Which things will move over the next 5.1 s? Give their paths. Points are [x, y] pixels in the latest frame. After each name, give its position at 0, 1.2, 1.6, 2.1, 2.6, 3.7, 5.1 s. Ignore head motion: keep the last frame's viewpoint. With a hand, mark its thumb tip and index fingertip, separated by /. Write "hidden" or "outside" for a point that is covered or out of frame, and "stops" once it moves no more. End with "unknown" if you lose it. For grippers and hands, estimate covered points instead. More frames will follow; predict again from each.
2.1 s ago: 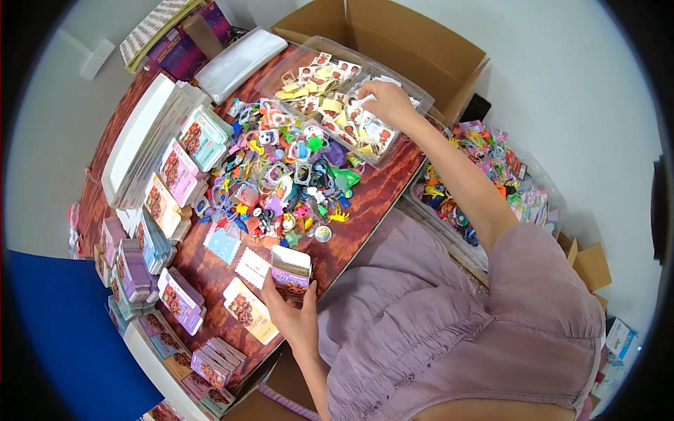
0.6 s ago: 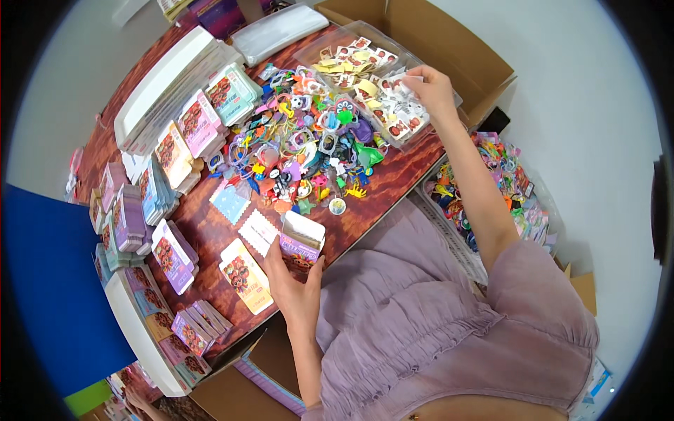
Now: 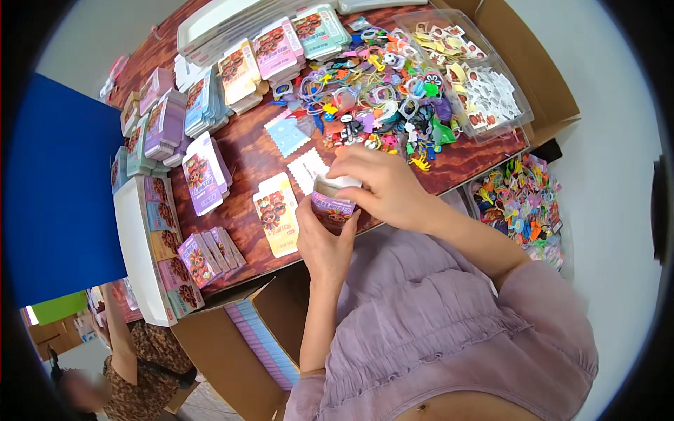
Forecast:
purple printed toy box: [334, 203] [356, 220] [358, 225] [349, 239] [241, 251] [192, 257] [192, 257]
purple printed toy box: [203, 175] [203, 175] [203, 175] [203, 175] [203, 175] [301, 223] [354, 240]
left hand: [355, 215]/[311, 195] [348, 229]/[325, 197] [351, 234]/[324, 197] [338, 244]/[333, 215] [223, 265]/[199, 245] [331, 240]/[320, 203] [340, 239]/[312, 212]
right hand: [343, 193]/[340, 178] [351, 200]/[352, 194] [355, 201]/[354, 197] [359, 224]/[345, 215] [271, 215]/[257, 194] [314, 222]/[321, 215] [348, 213]/[351, 208]

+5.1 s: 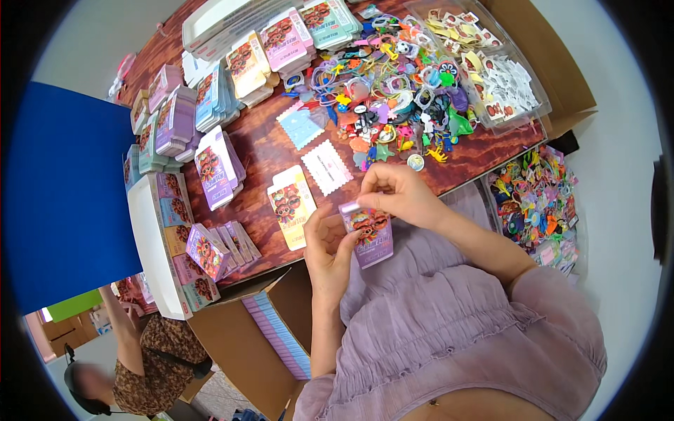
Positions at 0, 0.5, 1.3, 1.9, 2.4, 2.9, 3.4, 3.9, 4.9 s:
purple printed toy box: [369, 234] [365, 246] [318, 220] [311, 220] [313, 220] [321, 211] [329, 211] [352, 189] [341, 202]
pink cloth with zigzag edges: [326, 167] [326, 167] [324, 174] [327, 189] hidden hidden hidden hidden hidden
small yellow plastic toy: hidden hidden hidden hidden hidden hidden [367, 44] [363, 165] [358, 181]
left hand: [355, 232]/[325, 206] [344, 235]/[333, 211] [335, 232]/[292, 207] [336, 225]/[289, 209] [336, 229]/[290, 206] [344, 223]/[298, 197] [348, 225]/[305, 197] [371, 206]/[325, 179] [361, 209]/[318, 186]
right hand: [362, 206]/[365, 201] [370, 216]/[367, 212] [329, 162]/[319, 148] [331, 171]/[345, 163] [326, 218]/[325, 212] [382, 147]/[381, 142] [371, 56]/[369, 51] [359, 144]/[354, 145] [356, 196]/[338, 180]

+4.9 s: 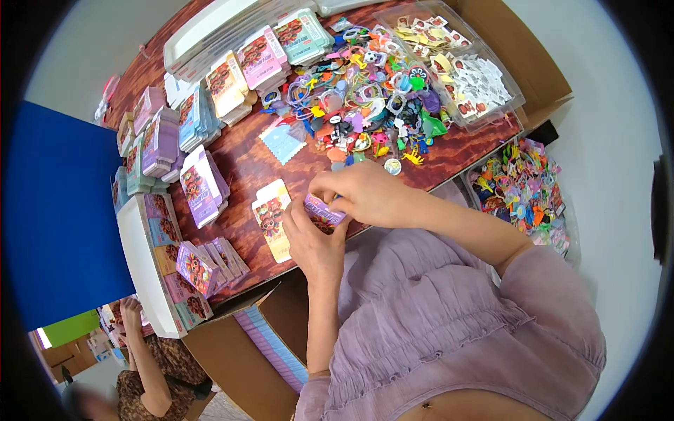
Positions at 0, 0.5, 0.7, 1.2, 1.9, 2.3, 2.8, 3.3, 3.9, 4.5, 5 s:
purple printed toy box: [324, 212] [326, 199] [324, 207] [322, 204] [323, 200] [318, 204] [314, 204] [315, 203] [319, 203] [347, 204] [328, 203]
small white printed sticker: hidden hidden hidden hidden hidden [479, 62] [486, 82] [484, 90] [469, 108] [346, 181] [326, 201]
left hand: [344, 216]/[301, 197] [343, 213]/[306, 190] [341, 216]/[306, 191] [344, 215]/[302, 194] [349, 215]/[305, 191] [343, 216]/[300, 195] [340, 217]/[298, 195] [341, 215]/[298, 191] [344, 216]/[303, 196] [366, 216]/[322, 195] [359, 208]/[306, 194]
right hand: [337, 204]/[319, 190] [342, 193]/[338, 184] [337, 200]/[319, 172] [446, 91]/[444, 85] [476, 71]/[474, 71] [482, 62]/[484, 69] [483, 76]/[487, 85] [480, 85]/[489, 92] [470, 104]/[472, 102] [356, 185]/[361, 183] [352, 211]/[349, 196]

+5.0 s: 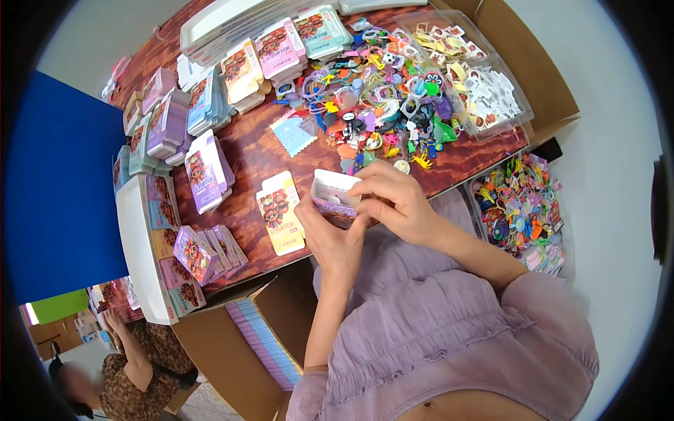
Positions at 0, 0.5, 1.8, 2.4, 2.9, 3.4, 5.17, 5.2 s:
purple printed toy box: [336, 199] [367, 213] [362, 230] [355, 253] [367, 269] [327, 275] [195, 269] [185, 272]
stack of assembled purple boxes: [222, 250] [222, 250] [222, 250] [222, 250] [222, 250] [222, 250] [209, 244] [201, 245]
left hand: [365, 207]/[313, 188] [356, 224]/[335, 192] [356, 233]/[345, 200] [345, 250]/[321, 216] [354, 262]/[333, 228] [328, 269]/[305, 248] [225, 259]/[192, 251] [218, 261]/[183, 252]
right hand: [360, 208]/[358, 193] [378, 187]/[371, 184] [373, 213]/[360, 205] [352, 224]/[348, 222] [366, 239]/[359, 236] [333, 249]/[315, 227] [188, 204]/[191, 220] [178, 205]/[182, 220]

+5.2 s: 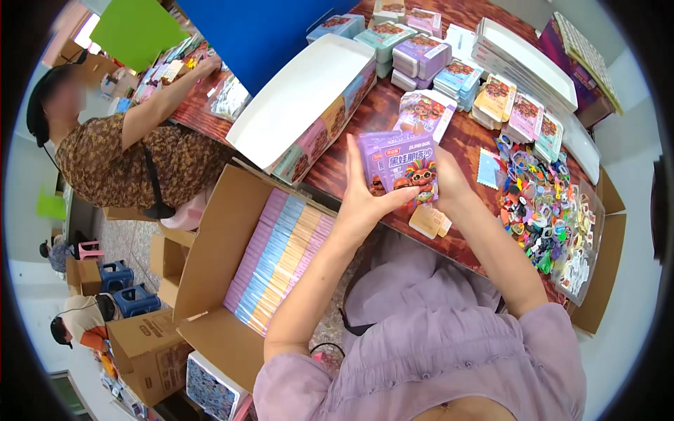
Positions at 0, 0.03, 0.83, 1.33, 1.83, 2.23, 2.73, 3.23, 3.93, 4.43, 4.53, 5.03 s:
purple printed toy box: [409, 172] [408, 166] [348, 48] [357, 53] [364, 56] [363, 60] [355, 53] [366, 53] stops
stack of assembled purple boxes: [388, 161] [386, 154] [323, 42] [333, 46] [342, 45] [339, 49] [333, 38] [357, 26] [348, 52] stops
left hand: [412, 189]/[352, 144] [414, 186]/[349, 137] [356, 69]/[284, 33] [362, 76]/[300, 41] [368, 79]/[317, 46] [364, 82]/[316, 52] [350, 85]/[333, 66] [357, 86]/[342, 71] [328, 76]/[322, 61] [286, 171]/[305, 151] [294, 232]/[308, 223] [343, 253]/[326, 232]
right hand: [418, 124]/[393, 130] [418, 116]/[391, 122] [325, 6]/[309, 29] [326, 9]/[314, 29] [320, 19]/[320, 23] [317, 22]/[316, 10] [337, 52]/[318, 30] [327, 58]/[325, 50] [314, 82]/[305, 70] [407, 147]/[395, 130] [424, 177]/[411, 159] [431, 258]/[421, 237]

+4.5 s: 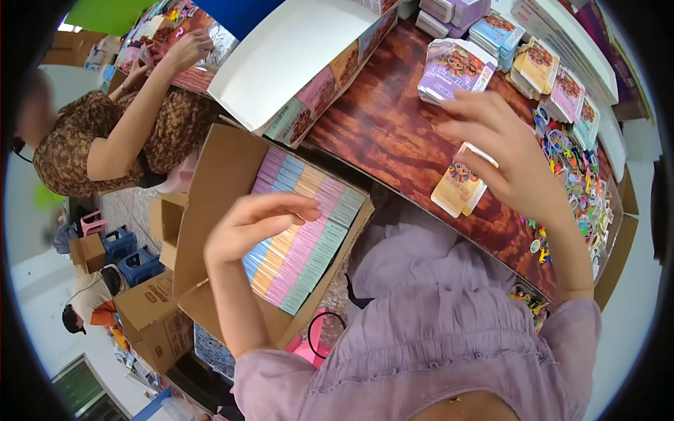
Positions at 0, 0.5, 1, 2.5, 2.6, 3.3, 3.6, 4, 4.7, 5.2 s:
left hand: [293, 213]/[311, 197] [351, 209]/[333, 186] [334, 219]/[323, 202] [282, 174]/[290, 171] [291, 175]/[293, 169] [466, 100]/[445, 47] [450, 80]/[420, 31] [503, 41]/[477, 11] [503, 52]/[470, 21] outside
right hand: [465, 155]/[451, 129] [457, 251]/[449, 225] [462, 268]/[457, 243] [467, 276]/[468, 254] [467, 277]/[469, 255] [498, 287]/[502, 263] [518, 292]/[523, 269] [510, 287]/[518, 265] [499, 278]/[503, 257] [500, 272]/[506, 250]

